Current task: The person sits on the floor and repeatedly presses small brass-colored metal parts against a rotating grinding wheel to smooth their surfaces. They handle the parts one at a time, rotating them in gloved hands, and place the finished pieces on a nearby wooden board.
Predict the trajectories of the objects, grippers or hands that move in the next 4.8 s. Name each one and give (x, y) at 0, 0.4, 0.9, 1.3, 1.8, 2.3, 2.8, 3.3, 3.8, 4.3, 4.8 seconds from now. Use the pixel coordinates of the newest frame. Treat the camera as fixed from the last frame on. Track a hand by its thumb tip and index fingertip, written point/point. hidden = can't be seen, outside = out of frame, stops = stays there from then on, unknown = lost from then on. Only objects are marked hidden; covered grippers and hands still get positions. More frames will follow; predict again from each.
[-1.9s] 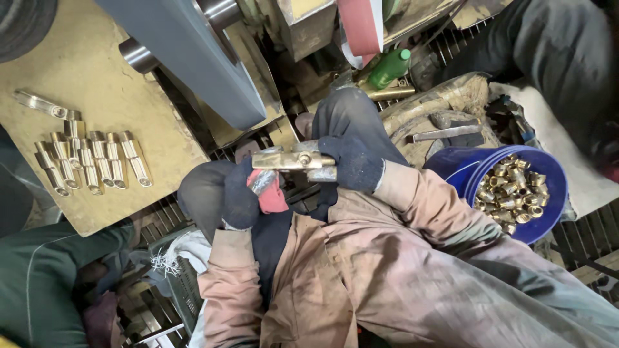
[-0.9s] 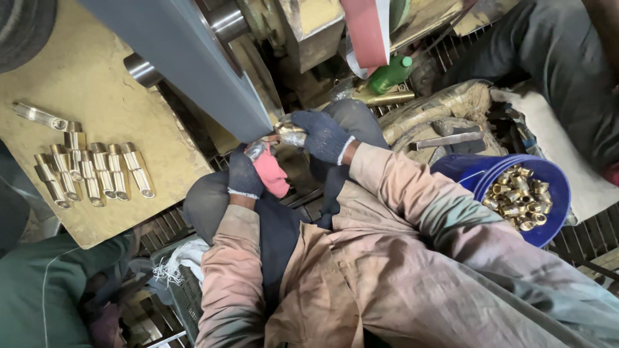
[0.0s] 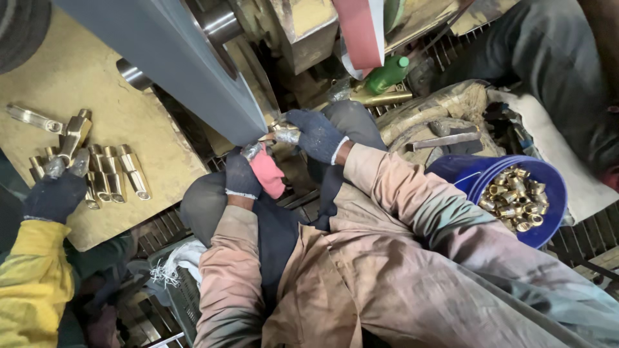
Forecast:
brass tap body: (273, 133) (277, 135) (283, 133) (275, 133) (275, 134) (296, 148) (308, 192) (311, 194) (290, 139) (275, 135) (304, 177)
pink rag: (268, 174) (272, 174) (277, 173) (272, 174) (273, 175) (274, 182) (278, 217) (280, 220) (271, 179) (268, 172) (276, 203)
left hand: (259, 142)/(261, 132) (258, 139)/(265, 133) (270, 141)/(273, 131) (263, 141)/(268, 132) (259, 140)/(264, 130) (263, 152)/(273, 147) (273, 195)/(277, 182) (261, 198)/(260, 184) (272, 154)/(276, 144) (275, 153)/(268, 138) (268, 177)/(276, 166)
right hand: (278, 136)/(281, 119) (287, 134)/(291, 121) (296, 131)/(299, 123) (286, 131)/(290, 126) (286, 132)/(292, 123) (313, 154)/(306, 139) (332, 213)/(320, 177) (331, 212)/(317, 177) (302, 148)/(297, 128) (285, 135)/(290, 120) (324, 194)/(315, 167)

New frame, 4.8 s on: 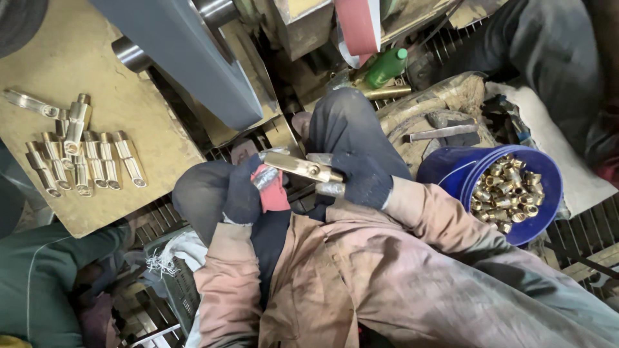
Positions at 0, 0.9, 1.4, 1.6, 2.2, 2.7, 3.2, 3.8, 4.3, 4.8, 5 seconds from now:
brass tap body: (301, 167) (295, 177) (268, 149) (268, 148) (269, 148) (295, 178) (294, 184) (287, 171) (266, 127) (260, 129) (275, 144)
pink rag: (273, 193) (278, 201) (260, 177) (262, 174) (261, 171) (279, 197) (279, 204) (264, 214) (253, 178) (255, 178) (255, 194)
left hand: (264, 167)/(273, 156) (278, 183)/(278, 161) (254, 150)/(254, 139) (256, 146)/(255, 136) (250, 143)/(254, 131) (295, 194)/(284, 178) (295, 202)/(283, 178) (261, 194)/(254, 184) (236, 149)/(238, 143) (240, 148)/(243, 141) (249, 170)/(256, 163)
right hand: (320, 184)/(312, 157) (313, 199)/(299, 171) (277, 175)/(276, 156) (276, 172)/(274, 155) (277, 166)/(271, 154) (296, 191)/(288, 177) (305, 198)/(287, 180) (308, 174)/(291, 149) (277, 128)/(271, 111) (273, 119)/(271, 116) (289, 140)/(278, 127)

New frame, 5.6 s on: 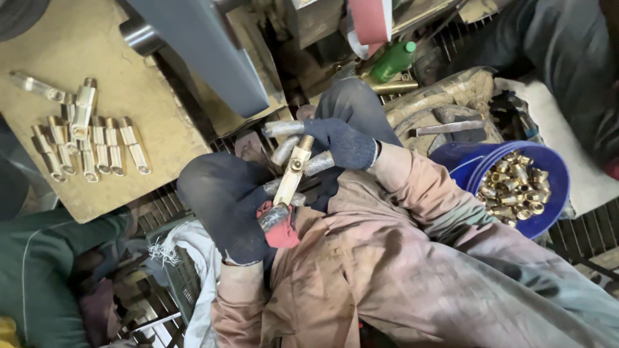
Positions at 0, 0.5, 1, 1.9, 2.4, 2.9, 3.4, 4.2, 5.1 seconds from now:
brass tap body: (294, 172) (223, 197) (212, 253) (233, 268) hidden hidden hidden hidden hidden
brass tap body: (133, 146) (133, 146) (133, 146) (133, 146) (133, 146) (133, 146) (138, 141) (240, 196) (288, 142)
pink rag: (280, 230) (251, 249) (244, 270) (267, 258) (235, 252) (159, 162) (171, 173) (256, 217) (262, 195)
left hand: (248, 195)/(255, 185) (220, 231)/(230, 224) (228, 256)/(230, 252) (264, 250)/(266, 247) (106, 201)/(100, 193) (151, 159)/(140, 153) (149, 157)/(143, 152) (253, 196)/(244, 179) (262, 166)/(258, 151)
right hand: (301, 175)/(271, 132) (298, 153)/(283, 139) (308, 155)/(298, 145) (311, 154)/(303, 144) (304, 156)/(297, 148) (300, 160)/(293, 150) (295, 166)/(290, 155) (294, 201)/(271, 171) (312, 138)/(298, 122)

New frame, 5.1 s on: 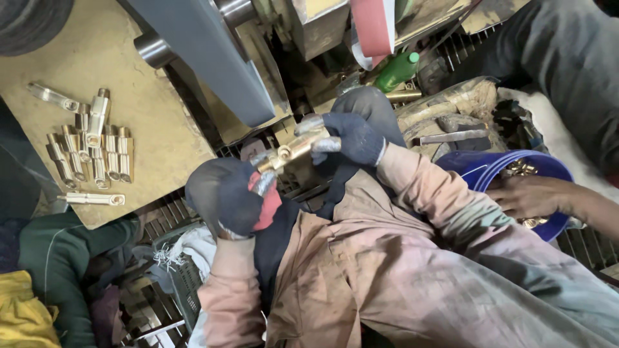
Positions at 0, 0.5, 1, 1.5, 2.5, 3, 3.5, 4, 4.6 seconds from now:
brass tap body: (293, 151) (286, 118) (284, 119) (282, 122) (284, 154) (261, 132) (259, 133) (257, 136) (308, 155)
pink rag: (267, 203) (266, 174) (266, 171) (270, 171) (268, 196) (256, 174) (262, 179) (264, 180) (290, 205)
left hand: (267, 174)/(263, 159) (264, 141)/(267, 141) (271, 140)/(269, 139) (272, 142)/(270, 138) (269, 162)/(273, 152) (237, 135)/(246, 138) (235, 138)/(248, 140) (249, 143)/(252, 136) (297, 197)/(291, 175)
right hand: (317, 146)/(303, 131) (305, 108)/(298, 103) (304, 104)/(299, 104) (303, 114)/(302, 106) (303, 163)/(300, 136) (287, 124)/(283, 116) (283, 112)/(277, 113) (265, 140)/(264, 125) (317, 147)/(300, 151)

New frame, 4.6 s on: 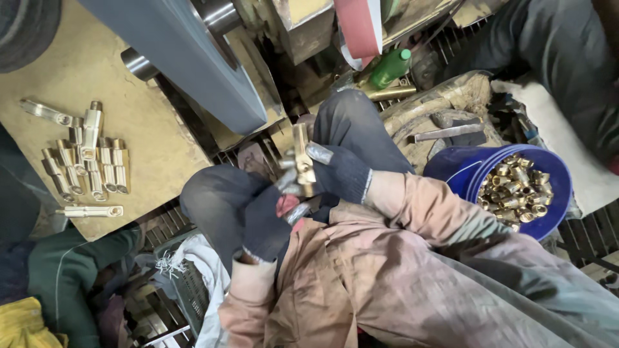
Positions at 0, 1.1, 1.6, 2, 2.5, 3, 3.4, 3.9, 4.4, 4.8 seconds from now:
brass tap body: (303, 159) (273, 126) (272, 130) (272, 131) (276, 143) (245, 152) (245, 147) (244, 148) (251, 143) (279, 179)
pink rag: (288, 208) (257, 177) (261, 174) (269, 170) (266, 181) (242, 195) (246, 184) (254, 187) (265, 184) (278, 226)
left hand: (294, 200)/(288, 178) (237, 145)/(247, 143) (258, 153)/(261, 148) (273, 153)/(270, 145) (274, 164)/(271, 153) (228, 173)/(226, 165) (224, 158)/(226, 153) (231, 163)/(229, 164) (235, 159)/(245, 172) (240, 201)/(250, 207)
right hand: (312, 149)/(295, 154) (286, 129)/(276, 115) (280, 131)/(275, 119) (276, 138)/(280, 114) (282, 152)/(285, 126) (275, 147)/(271, 148) (268, 132)/(263, 138) (260, 133)/(251, 135) (261, 133)/(250, 138) (304, 160)/(288, 143)

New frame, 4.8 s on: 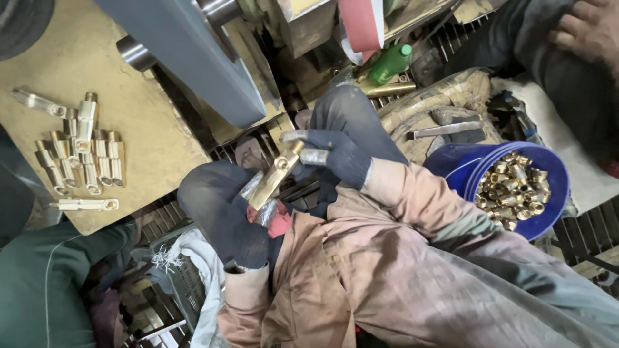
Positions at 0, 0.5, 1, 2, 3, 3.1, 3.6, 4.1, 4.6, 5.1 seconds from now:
brass tap body: (277, 174) (289, 184) (282, 171) (267, 124) (296, 179) (293, 170) (286, 122) (276, 124) (284, 120) (279, 120)
pink rag: (276, 221) (280, 227) (271, 216) (264, 171) (278, 220) (274, 210) (272, 168) (269, 166) (275, 162) (273, 161)
left hand: (237, 196)/(247, 202) (246, 200)/(252, 200) (255, 186)/(257, 183) (248, 141)/(251, 135) (262, 197)/(262, 179) (260, 186)/(265, 170) (264, 132)/(273, 126) (259, 130)/(264, 122) (264, 131)/(274, 124) (254, 126)/(269, 119)
right hand: (302, 156)/(286, 138) (319, 184)/(297, 150) (305, 173)/(290, 151) (276, 112)/(277, 114) (316, 188)/(297, 161) (315, 180)/(297, 152) (299, 131)/(299, 111) (284, 127)/(284, 109) (292, 123)/(291, 104) (289, 121)/(289, 104)

